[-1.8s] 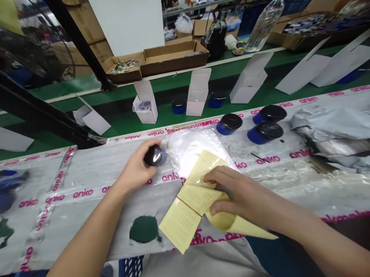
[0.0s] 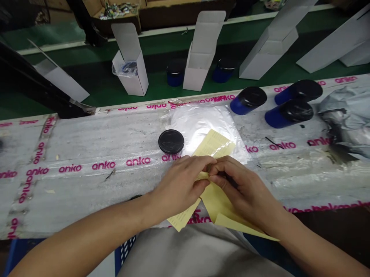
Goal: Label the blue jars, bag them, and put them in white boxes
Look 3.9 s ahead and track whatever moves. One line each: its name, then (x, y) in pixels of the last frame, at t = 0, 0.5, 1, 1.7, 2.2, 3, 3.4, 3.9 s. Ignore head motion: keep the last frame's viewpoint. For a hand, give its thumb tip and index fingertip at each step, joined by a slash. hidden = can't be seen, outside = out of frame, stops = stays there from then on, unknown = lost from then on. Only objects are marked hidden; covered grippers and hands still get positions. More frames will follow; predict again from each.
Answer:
blue jar with black lid: (171, 143) (171, 143) (174, 150) (168, 149) stops
yellow label sheet: (209, 187) (201, 186) stops
small clear label sticker: hidden (225, 138) (179, 157) (174, 156) (169, 153) (170, 152) (172, 151) (175, 149)
left hand: (204, 179)/(217, 165) (190, 169)/(173, 143) (181, 159)/(175, 137) (175, 162)/(170, 134) (178, 162)/(171, 135) (177, 162)/(172, 135) (176, 162)/(172, 134) (172, 167)/(178, 133)
right hand: (213, 172)/(212, 182) (240, 136)/(237, 136) (190, 160)/(184, 158) (194, 159)/(176, 158) (190, 154)/(172, 153) (191, 150)/(173, 154) (193, 151)/(174, 155) (191, 156)/(174, 152)

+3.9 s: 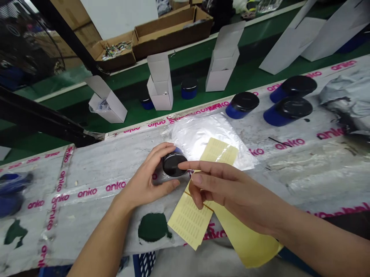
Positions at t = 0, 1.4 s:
blue jar with black lid: (173, 164) (166, 155)
left hand: (178, 181)/(179, 148) (167, 151)/(164, 139)
right hand: (189, 172)/(176, 167) (192, 139)/(192, 144)

